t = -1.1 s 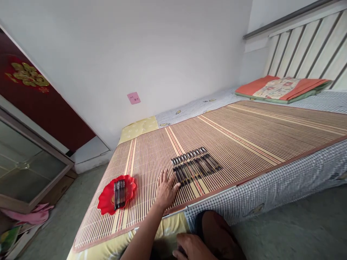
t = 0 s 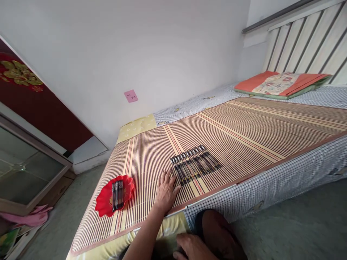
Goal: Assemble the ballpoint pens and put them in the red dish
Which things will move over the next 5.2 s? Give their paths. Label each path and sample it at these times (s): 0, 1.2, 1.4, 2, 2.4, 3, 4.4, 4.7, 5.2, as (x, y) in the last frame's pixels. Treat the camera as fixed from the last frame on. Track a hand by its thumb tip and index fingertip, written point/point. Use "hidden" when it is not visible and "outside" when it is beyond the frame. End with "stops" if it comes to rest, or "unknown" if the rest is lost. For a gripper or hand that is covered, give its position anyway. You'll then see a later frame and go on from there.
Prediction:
clear pen barrel with black grip: (176, 177) (148, 191) (146, 191) (149, 221) outside outside outside outside outside
pen refill with metal tip: hidden hidden hidden hidden (161, 229) (196, 224) outside outside outside
left hand: (179, 185)/(177, 177) (147, 191)/(146, 195) (148, 192)/(146, 194) (153, 218)/(152, 226) (168, 257)/outside outside outside outside outside
right hand: (179, 257)/(178, 254) (179, 257)/(180, 256) (179, 256)/(180, 255) (175, 216)/(175, 223) (159, 235)/(161, 237) (205, 208)/(200, 204) (197, 240)/(191, 240) outside (170, 255)/(164, 252)

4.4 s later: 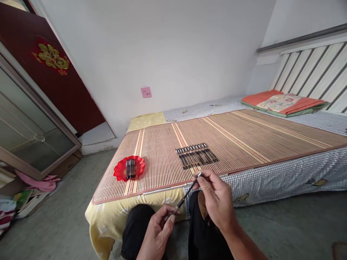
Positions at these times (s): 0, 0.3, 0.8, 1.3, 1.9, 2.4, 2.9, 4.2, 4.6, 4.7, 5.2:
clear pen barrel with black grip: (175, 212) (174, 212) (175, 216) (175, 214) (178, 217) (179, 218) (178, 219) (140, 205) (142, 205) stops
pen refill with metal tip: (191, 187) (178, 191) (180, 194) (180, 190) hidden hidden hidden hidden hidden hidden hidden
pen cap with black clip: (177, 152) (177, 152) (177, 152) (177, 152) (177, 152) (177, 152) (177, 152) (177, 152) (174, 154) (173, 154) (168, 180)
left hand: (176, 213)/(179, 217) (175, 214)/(178, 217) (177, 216)/(182, 219) (176, 215)/(181, 218) (179, 218)/(183, 221) (180, 221)/(182, 224) (183, 222)/(177, 225) (143, 208)/(143, 208) (144, 207)/(145, 208) stops
right hand: (199, 176)/(195, 179) (182, 191)/(175, 192) (180, 187)/(175, 190) (181, 187)/(176, 190) (178, 191)/(178, 192) (179, 191)/(177, 192) (176, 192)/(179, 197) (177, 155)/(176, 154) (173, 154)/(175, 151) (172, 155)/(174, 153) (166, 182)/(166, 182)

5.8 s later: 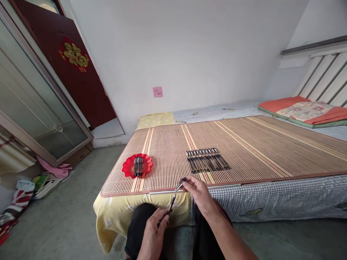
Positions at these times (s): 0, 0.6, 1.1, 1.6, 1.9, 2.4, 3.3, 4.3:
clear pen barrel with black grip: (168, 211) (169, 211) (171, 209) (167, 209) (169, 210) (169, 208) (135, 168) (135, 168)
pen cap with black clip: (181, 183) (177, 190) (172, 195) (168, 194) (171, 196) (169, 194) (136, 159) (136, 161)
left hand: (170, 214)/(172, 211) (170, 215)/(174, 214) (175, 216)/(175, 220) (174, 216)/(166, 220) (176, 217)/(167, 221) (175, 214)/(167, 219) (137, 166)/(134, 170) (138, 167)/(135, 169)
right hand: (181, 182)/(180, 180) (176, 189)/(175, 188) (172, 203)/(170, 209) (169, 226)/(168, 230) (169, 240)/(166, 239) (167, 235)/(167, 237) (168, 229)/(169, 231) (169, 231)/(169, 232)

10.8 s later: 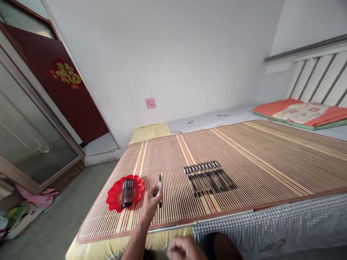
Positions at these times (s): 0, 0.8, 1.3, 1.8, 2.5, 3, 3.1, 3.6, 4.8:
clear pen barrel with black grip: (160, 190) (159, 181) (155, 177) (158, 178) (160, 179) (160, 177) (161, 178) (164, 180) (166, 179)
pen refill with metal tip: hidden (160, 170) (173, 159) (173, 158) (174, 159) (165, 164) (165, 164) (168, 167) (169, 164)
left hand: (163, 188)/(159, 195) (162, 185)/(158, 189) (155, 178)/(158, 179) (158, 180)/(161, 180) (159, 181)/(162, 180) (161, 179)/(166, 180) (161, 179)/(167, 180) (164, 181)/(170, 182) (167, 180)/(172, 183)
right hand: (167, 236)/(168, 245) (158, 168)/(159, 171) (178, 151)/(179, 152) (180, 151)/(180, 151) (180, 150)/(180, 151) (168, 161)/(164, 159) (169, 160)/(164, 158) (167, 163)/(168, 167) (169, 162)/(166, 164)

